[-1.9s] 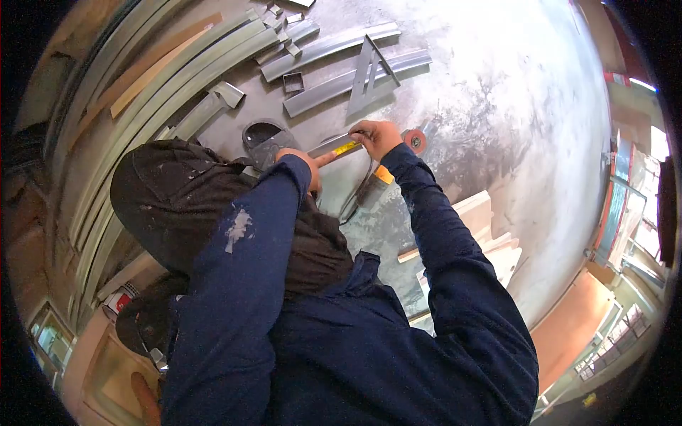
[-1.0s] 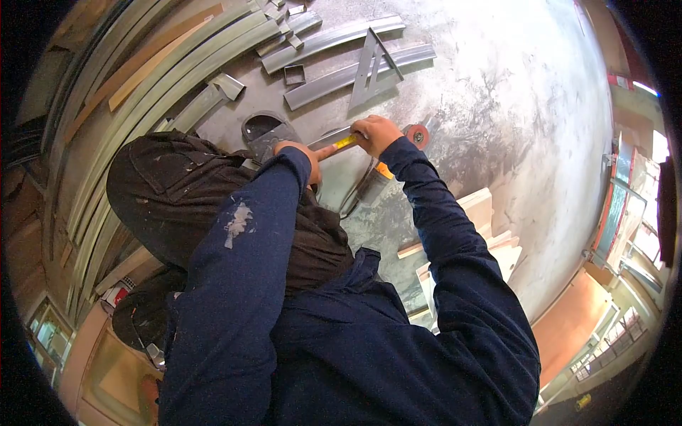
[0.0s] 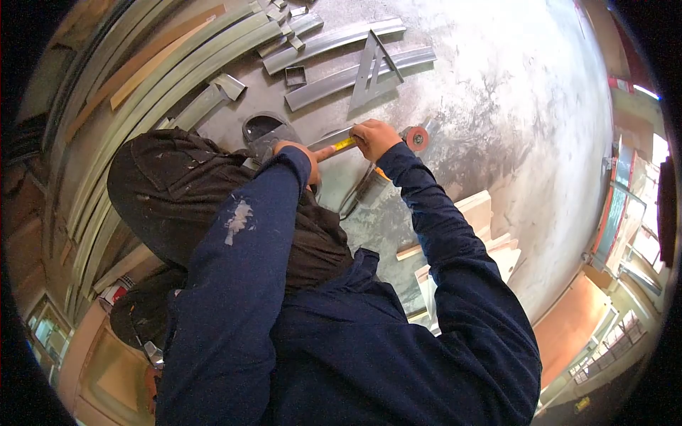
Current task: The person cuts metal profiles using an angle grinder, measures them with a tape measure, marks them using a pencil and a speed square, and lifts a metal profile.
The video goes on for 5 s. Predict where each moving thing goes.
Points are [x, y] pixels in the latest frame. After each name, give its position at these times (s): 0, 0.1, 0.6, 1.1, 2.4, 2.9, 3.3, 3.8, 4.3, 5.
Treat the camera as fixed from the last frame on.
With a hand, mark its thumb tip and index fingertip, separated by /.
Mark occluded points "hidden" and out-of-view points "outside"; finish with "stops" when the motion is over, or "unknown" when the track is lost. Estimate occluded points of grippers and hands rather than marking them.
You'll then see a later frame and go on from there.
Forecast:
yellow tape measure: [341, 145] [342, 145] [345, 145] [291, 88] hidden hidden hidden hidden hidden hidden
metal speed square: [375, 70] [375, 70] [375, 70] [375, 70] [375, 70] [385, 60] outside [163, 155] [188, 169] [175, 173]
long square metal profile: [324, 141] [324, 141] [324, 141] [324, 141] [223, 128] [75, 204] [73, 245] [62, 284] [66, 280] [74, 282]
small pencil: [367, 120] [368, 117] [373, 107] hidden hidden hidden hidden hidden [279, 151] [216, 122]
left hand: [315, 180]/[332, 148] [314, 180]/[332, 148] [319, 181]/[333, 140] [314, 100]/[287, 91] [275, 100]/[273, 100] [148, 44]/[141, 21] [135, 129]/[125, 90] [163, 204]/[124, 125] [126, 177]/[124, 157] [134, 157]/[136, 143]
right hand: [356, 139]/[354, 134] [356, 140]/[353, 136] [375, 106]/[370, 101] [361, 145]/[362, 147] [312, 97]/[310, 103] [360, 77]/[360, 86] [403, 43]/[388, 39] [254, 177]/[271, 185] [276, 171]/[295, 153] [244, 142]/[225, 119]

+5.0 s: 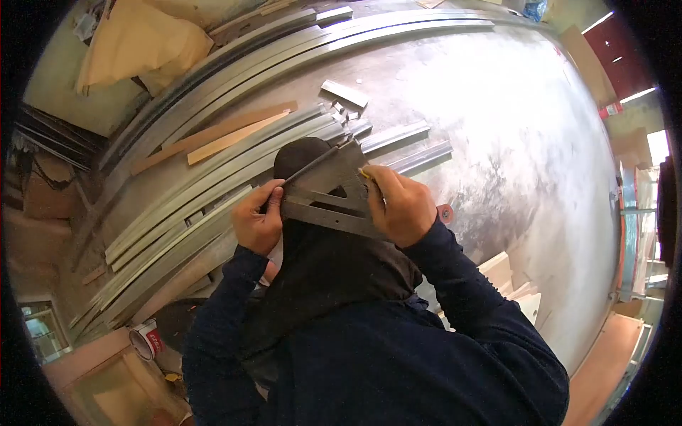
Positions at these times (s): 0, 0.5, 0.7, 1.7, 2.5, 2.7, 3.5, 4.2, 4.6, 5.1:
metal speed square: [336, 195] [336, 193] [334, 195] [336, 196] [356, 202] [412, 186] [398, 201] stops
long square metal profile: [218, 245] [219, 253] [218, 255] [215, 257] [208, 263] [222, 260] [357, 187] stops
small pencil: [363, 174] [358, 173] [356, 169] [375, 192] hidden hidden hidden hidden hidden [442, 174]
left hand: [281, 188]/[280, 180] [279, 188]/[279, 180] [280, 188]/[280, 180] [292, 207]/[276, 179] [293, 225]/[298, 181] [327, 220]/[336, 169] [320, 226]/[348, 190] stops
right hand: [375, 186]/[371, 172] [367, 188]/[367, 176] [367, 184]/[367, 175] [381, 201]/[384, 195] [395, 201]/[393, 194] [429, 189]/[427, 188] [419, 193]/[421, 183] [416, 190]/[416, 182] [416, 187]/[416, 183] [446, 187]/[448, 171]

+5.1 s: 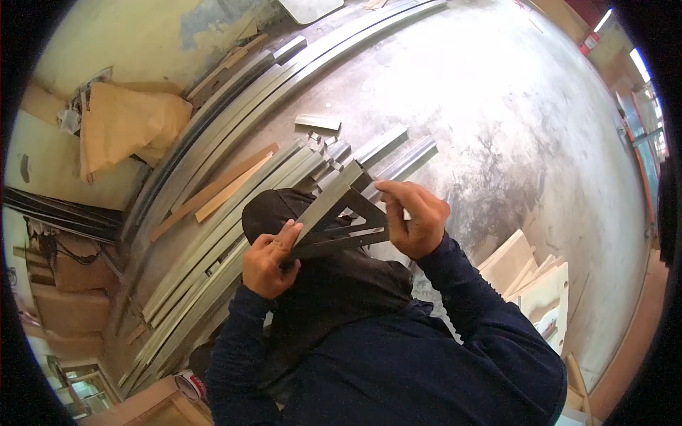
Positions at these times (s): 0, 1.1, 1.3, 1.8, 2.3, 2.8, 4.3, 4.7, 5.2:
metal speed square: [343, 226] [337, 242] [333, 249] [323, 231] [336, 233] [337, 233] [338, 230] [338, 234] [272, 223]
long square metal profile: [307, 222] [296, 244] [287, 256] [268, 266] [289, 243] [291, 241] [297, 234] [224, 310] [216, 323]
left hand: [291, 262]/[299, 223] [299, 276]/[283, 236] [288, 285]/[264, 254] [271, 282]/[254, 271] [295, 258]/[280, 227] [289, 255]/[282, 226] [289, 254]/[283, 226] [278, 272]/[262, 250] [253, 304]/[241, 296]
right hand: [387, 197]/[381, 181] [367, 232]/[374, 226] [369, 242]/[371, 239] [355, 227]/[354, 225] [366, 217]/[363, 215] [369, 221]/[362, 215] [376, 201]/[368, 196] [370, 229]/[376, 222] [292, 205]/[298, 198]

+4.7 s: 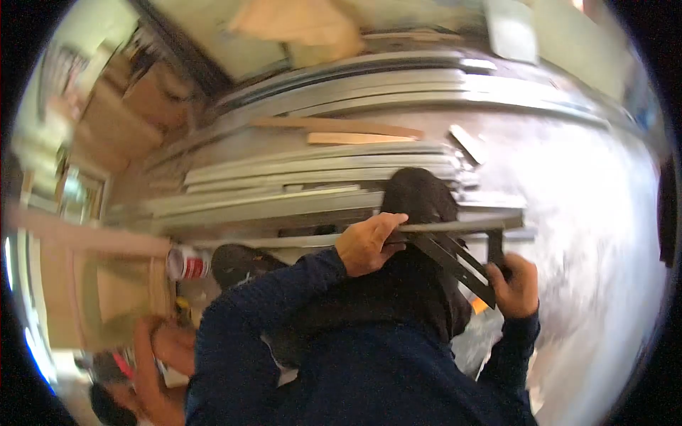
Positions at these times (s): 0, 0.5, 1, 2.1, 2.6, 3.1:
metal speed square: [467, 253] [438, 207] [483, 184] [440, 87] [472, 97] [488, 100]
long square metal profile: [320, 241] [258, 246] [256, 243] [341, 115] [345, 116] [343, 122]
left hand: [397, 246]/[405, 219] [334, 251]/[323, 235] [376, 257]/[360, 234] [347, 136]/[348, 128] [359, 129]/[360, 126] [367, 156]/[360, 144]
right hand: [494, 269]/[498, 267] [477, 211]/[475, 207] [513, 185]/[517, 198] [465, 91]/[458, 99] [497, 107]/[490, 111] [514, 114]/[503, 119]

